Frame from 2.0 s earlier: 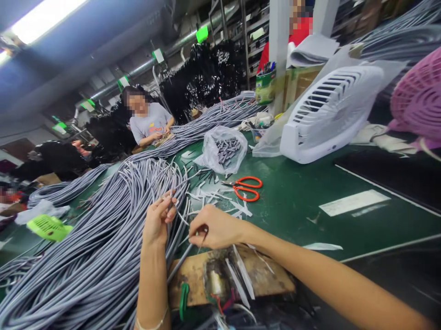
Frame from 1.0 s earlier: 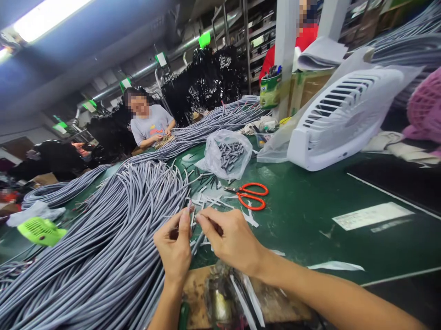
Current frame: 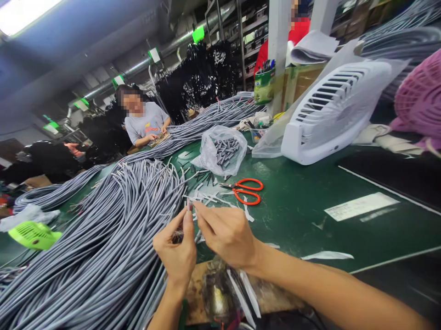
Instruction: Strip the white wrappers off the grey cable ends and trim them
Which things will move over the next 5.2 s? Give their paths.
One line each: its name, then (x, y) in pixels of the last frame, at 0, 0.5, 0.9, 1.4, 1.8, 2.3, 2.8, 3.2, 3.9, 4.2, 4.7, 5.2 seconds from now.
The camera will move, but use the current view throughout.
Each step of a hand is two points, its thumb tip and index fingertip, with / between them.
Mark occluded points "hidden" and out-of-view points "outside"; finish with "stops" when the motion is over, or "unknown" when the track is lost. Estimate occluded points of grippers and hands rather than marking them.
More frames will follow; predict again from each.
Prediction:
grey cable: (190, 213) (188, 234) (192, 229) (191, 229) (189, 227) (188, 228) (186, 227) (187, 229) (180, 224) (185, 225) (188, 225) (176, 224)
left hand: (189, 215)/(188, 205) (187, 213)/(192, 214) (196, 224)/(200, 224) (197, 226)/(203, 232) (187, 219)/(193, 227) (189, 222)/(194, 227) (187, 218)/(193, 228) (186, 221)/(192, 229) (181, 218)/(185, 231) (183, 222)/(188, 227) (194, 224)/(201, 227) (177, 211)/(183, 217)
right hand: (197, 214)/(189, 205) (202, 190)/(197, 188) (201, 207)/(201, 213) (198, 202)/(200, 209) (203, 206)/(197, 209) (204, 206)/(204, 211) (202, 212)/(204, 218) (201, 211)/(198, 214) (192, 223)/(187, 207) (187, 215)/(192, 225) (198, 215)/(198, 223) (181, 240)/(189, 250)

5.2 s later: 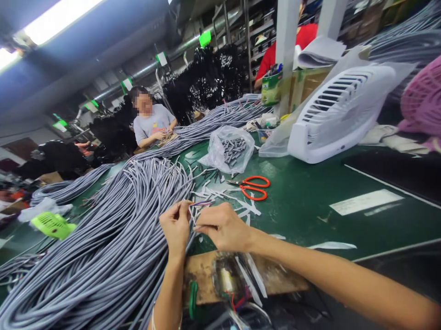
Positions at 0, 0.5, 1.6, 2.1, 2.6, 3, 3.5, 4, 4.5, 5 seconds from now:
grey cable: (190, 213) (183, 210) (198, 210) (198, 214) (196, 214) (192, 214) (196, 214) (185, 206) (192, 211) (189, 213)
orange-handled scissors: (251, 187) (251, 187) (251, 187) (251, 187) (251, 187) (251, 187) (251, 187) (251, 187) (250, 186) (200, 206)
left hand: (191, 201)/(196, 208) (178, 196)/(184, 202) (204, 210)/(199, 205) (200, 208)/(190, 208) (198, 210)/(188, 211) (196, 212)/(189, 213) (201, 214)/(197, 209) (191, 203)/(186, 200) (196, 211)/(194, 201) (192, 212)/(192, 211)
right hand: (196, 226)/(202, 235) (195, 220)/(205, 229) (203, 205)/(206, 216) (205, 202)/(207, 214) (212, 178)/(210, 183) (193, 212)/(202, 216) (198, 209)/(211, 220) (217, 203)/(219, 209) (261, 186)/(256, 187) (195, 213)/(200, 212)

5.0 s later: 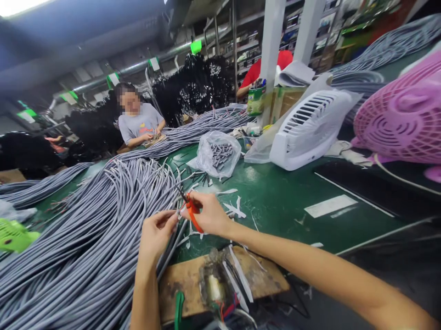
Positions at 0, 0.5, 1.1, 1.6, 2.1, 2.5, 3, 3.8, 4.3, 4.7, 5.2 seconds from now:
grey cable: (178, 215) (168, 208) (173, 210) (179, 218) (176, 219) (187, 230) (189, 229) (191, 227) (192, 229) (189, 226) (179, 221)
orange-handled scissors: (191, 208) (190, 214) (199, 207) (199, 215) (208, 196) (228, 197) stops
left hand: (181, 214)/(180, 213) (174, 207)/(174, 213) (176, 210)/(176, 211) (183, 219)/(175, 217) (179, 216)/(183, 209) (191, 224)/(183, 218) (196, 224)/(182, 218) (196, 228)/(183, 219) (196, 228)/(185, 221) (193, 224)/(186, 217) (182, 220)/(183, 214)
right hand: (184, 216)/(190, 214) (185, 214)/(193, 209) (187, 206)/(202, 211) (191, 220)/(196, 223) (211, 197)/(212, 201) (190, 216)/(187, 212) (196, 222)/(190, 214) (198, 225)/(191, 211) (204, 227)/(189, 216) (195, 226)/(194, 205) (196, 219)/(195, 197)

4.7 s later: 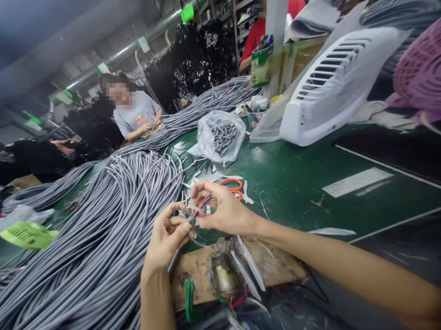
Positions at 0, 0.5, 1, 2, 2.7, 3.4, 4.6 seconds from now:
grey cable: (189, 223) (177, 219) (185, 223) (187, 220) (189, 215) (190, 212) (183, 210)
left hand: (193, 221)/(186, 213) (179, 219)/(181, 210) (188, 219)/(185, 213) (190, 217)/(186, 211) (191, 216)/(189, 208) (188, 210)/(192, 215) (186, 208)/(182, 203)
right hand: (195, 222)/(192, 200) (195, 216)/(193, 191) (187, 216)/(188, 195) (192, 211)/(187, 192) (192, 209)/(194, 195) (191, 211)/(190, 196) (183, 211)/(183, 203)

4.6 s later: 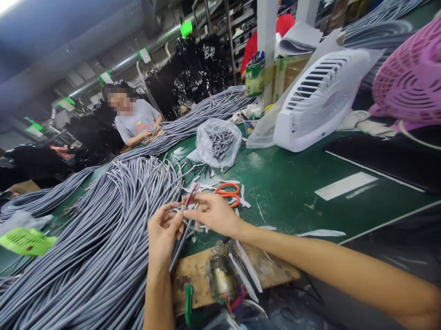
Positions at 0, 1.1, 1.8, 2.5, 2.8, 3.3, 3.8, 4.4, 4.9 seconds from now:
grey cable: (183, 213) (189, 210) (178, 215) (178, 207) (184, 214) (175, 215) (184, 213) (180, 216) (171, 214)
orange-handled scissors: (227, 192) (227, 192) (227, 192) (221, 197) (219, 188) (203, 188) (205, 197) (202, 202) (202, 212)
left hand: (186, 211)/(182, 206) (188, 206)/(190, 212) (148, 204)/(163, 210) (185, 204)/(182, 199) (188, 211)/(189, 201) (182, 213)/(171, 216) (192, 207)/(190, 212) (183, 213)/(181, 208) (172, 219)/(171, 215)
right hand: (183, 214)/(183, 207) (188, 201)/(195, 211) (190, 203)/(195, 216) (225, 196)/(219, 196) (228, 188)/(224, 186) (189, 194)/(200, 187) (186, 204)/(201, 197) (185, 206)/(200, 201) (184, 212)/(207, 212)

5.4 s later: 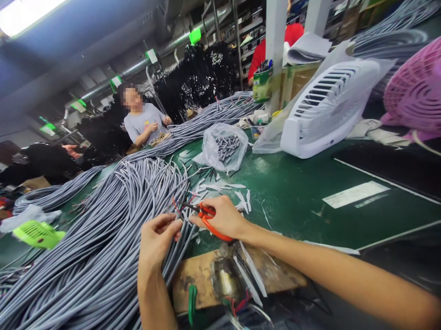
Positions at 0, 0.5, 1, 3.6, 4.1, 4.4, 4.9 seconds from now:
orange-handled scissors: (206, 216) (202, 219) (204, 218) (231, 195) stops
grey cable: hidden hidden hidden hidden (190, 280) (182, 244) (193, 203)
left hand: (184, 220)/(180, 217) (181, 217)/(182, 227) (182, 221)/(182, 232) outside (199, 276)/(199, 266) (186, 238)/(190, 238) (199, 202)/(201, 204)
right hand: (189, 220)/(211, 220) (192, 222)/(203, 221) (200, 216)/(204, 215) unknown

